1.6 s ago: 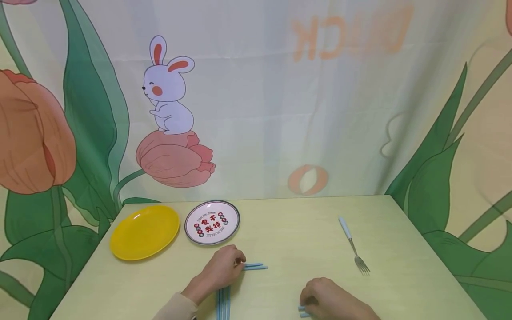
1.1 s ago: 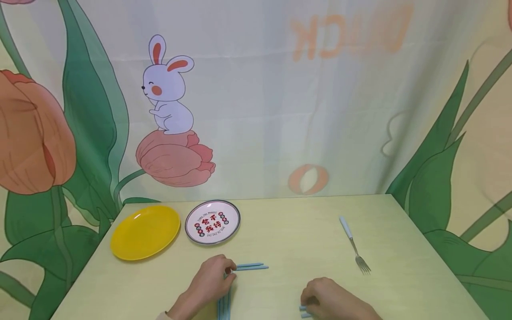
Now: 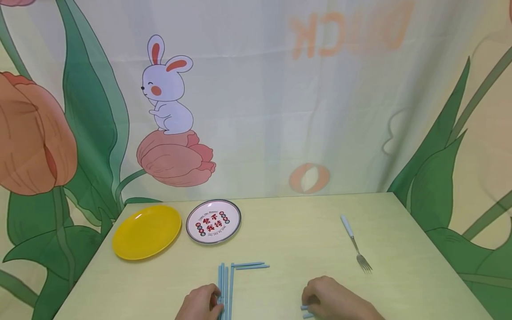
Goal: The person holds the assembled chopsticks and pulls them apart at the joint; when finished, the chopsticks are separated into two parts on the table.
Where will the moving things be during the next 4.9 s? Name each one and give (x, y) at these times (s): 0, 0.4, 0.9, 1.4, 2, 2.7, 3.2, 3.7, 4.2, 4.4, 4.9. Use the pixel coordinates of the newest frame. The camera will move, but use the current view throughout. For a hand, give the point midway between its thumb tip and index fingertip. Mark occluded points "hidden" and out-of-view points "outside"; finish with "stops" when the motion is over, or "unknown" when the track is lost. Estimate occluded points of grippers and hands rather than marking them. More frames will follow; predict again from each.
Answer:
blue chopstick tip half: (219, 308) (219, 308) (217, 307) (214, 308) (213, 308) (206, 302) (208, 290) (211, 277) (218, 263) (222, 260) (231, 252)
blue chopstick handle half: (220, 280) (219, 280) (219, 279) (217, 280) (219, 280) (220, 271) (227, 263) (232, 253) (243, 247) (248, 247) (261, 246)
left hand: (226, 292) (226, 293) (222, 294) (219, 298) (218, 300) (213, 291) (217, 275) (220, 263) (226, 254) (229, 251) (239, 243)
right hand: (301, 296) (301, 296) (302, 298) (301, 298) (302, 299) (299, 290) (295, 274) (290, 260) (287, 251) (284, 248) (274, 239)

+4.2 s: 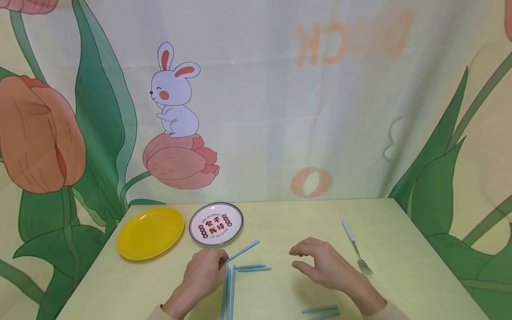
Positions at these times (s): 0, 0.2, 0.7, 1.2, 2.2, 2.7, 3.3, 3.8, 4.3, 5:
blue chopstick tip half: (221, 264) (224, 261) (233, 253) (243, 251) (249, 251) (251, 252) (217, 247) (224, 248) (228, 248) (235, 250)
blue chopstick handle half: (246, 249) (251, 248) (263, 248) (272, 248) (276, 250) (276, 251) (307, 241) (310, 250) (309, 253) (312, 262)
left hand: (229, 255) (232, 252) (241, 245) (250, 242) (256, 243) (257, 243) (224, 239) (233, 241) (237, 241) (242, 242)
right hand: (289, 253) (286, 249) (276, 241) (272, 240) (266, 243) (267, 243) (299, 234) (298, 244) (297, 248) (300, 257)

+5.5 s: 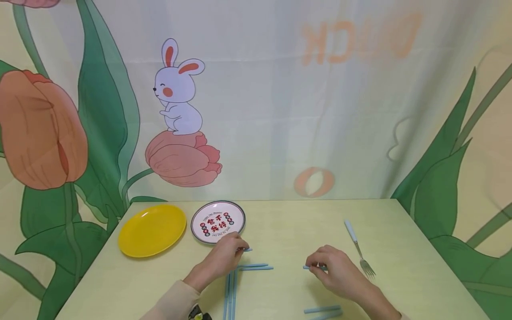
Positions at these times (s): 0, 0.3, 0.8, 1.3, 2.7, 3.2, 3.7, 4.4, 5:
blue chopstick tip half: (240, 251) (242, 250) (244, 250) (247, 252) (251, 261) stops
blue chopstick handle half: (317, 268) (317, 270) (318, 275) (318, 281) (319, 293) (319, 296) (319, 300) stops
left hand: (247, 242) (250, 242) (252, 242) (254, 244) (257, 251) stops
right hand: (304, 260) (304, 263) (305, 267) (306, 273) (306, 286) (305, 287) (305, 289) stops

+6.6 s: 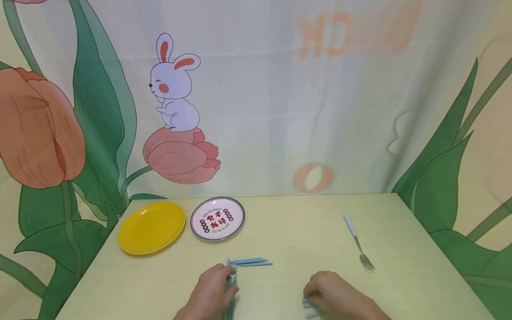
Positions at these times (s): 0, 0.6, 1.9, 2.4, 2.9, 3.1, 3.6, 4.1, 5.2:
blue chopstick tip half: (233, 307) (233, 307) (231, 303) (228, 304) (225, 304) (224, 305) (223, 299) (222, 288) (232, 254)
blue chopstick handle half: (235, 277) (235, 277) (231, 275) (231, 274) (231, 273) (231, 273) (233, 266) (240, 255) (264, 238)
left hand: (239, 273) (239, 290) (234, 298) unknown
right hand: (301, 289) (301, 289) (302, 291) (302, 290) (302, 289) (302, 288) (301, 283) (299, 271) (284, 238)

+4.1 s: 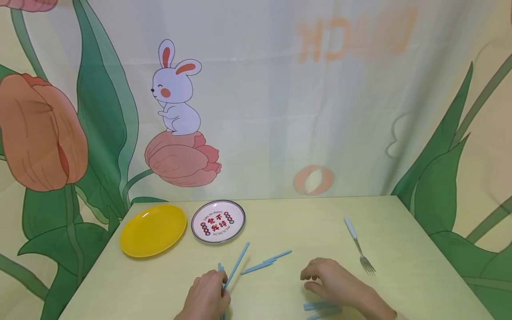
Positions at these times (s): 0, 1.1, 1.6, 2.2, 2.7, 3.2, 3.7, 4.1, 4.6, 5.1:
blue chopstick tip half: (223, 290) (233, 256) (239, 246) (245, 241) (249, 242) (233, 241) (219, 240) (223, 241) (230, 239) (237, 239)
blue chopstick handle half: (241, 257) (264, 240) (274, 239) (277, 239) (281, 240) (298, 240) (316, 239) (316, 241) (317, 249) (316, 256)
left hand: (230, 279) (240, 248) (245, 238) (251, 234) (252, 235) unknown
right hand: (300, 273) (284, 240) (277, 234) stops

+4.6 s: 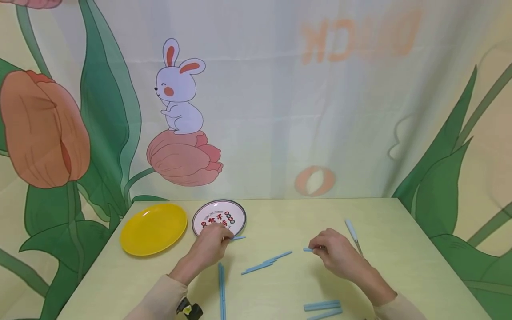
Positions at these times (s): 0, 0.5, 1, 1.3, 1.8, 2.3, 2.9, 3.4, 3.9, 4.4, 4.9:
blue chopstick tip half: (231, 239) (238, 239) (243, 244) (246, 247) (250, 254) (253, 258) stops
blue chopstick handle half: (318, 250) (317, 257) (315, 269) (316, 276) (314, 286) (315, 289) stops
left hand: (235, 232) (241, 234) (245, 238) (248, 241) (251, 246) (254, 249) (255, 250) (255, 250) (248, 247) (240, 252) (234, 270)
right hand: (307, 244) (306, 252) (304, 263) (304, 269) (303, 277) (303, 280) stops

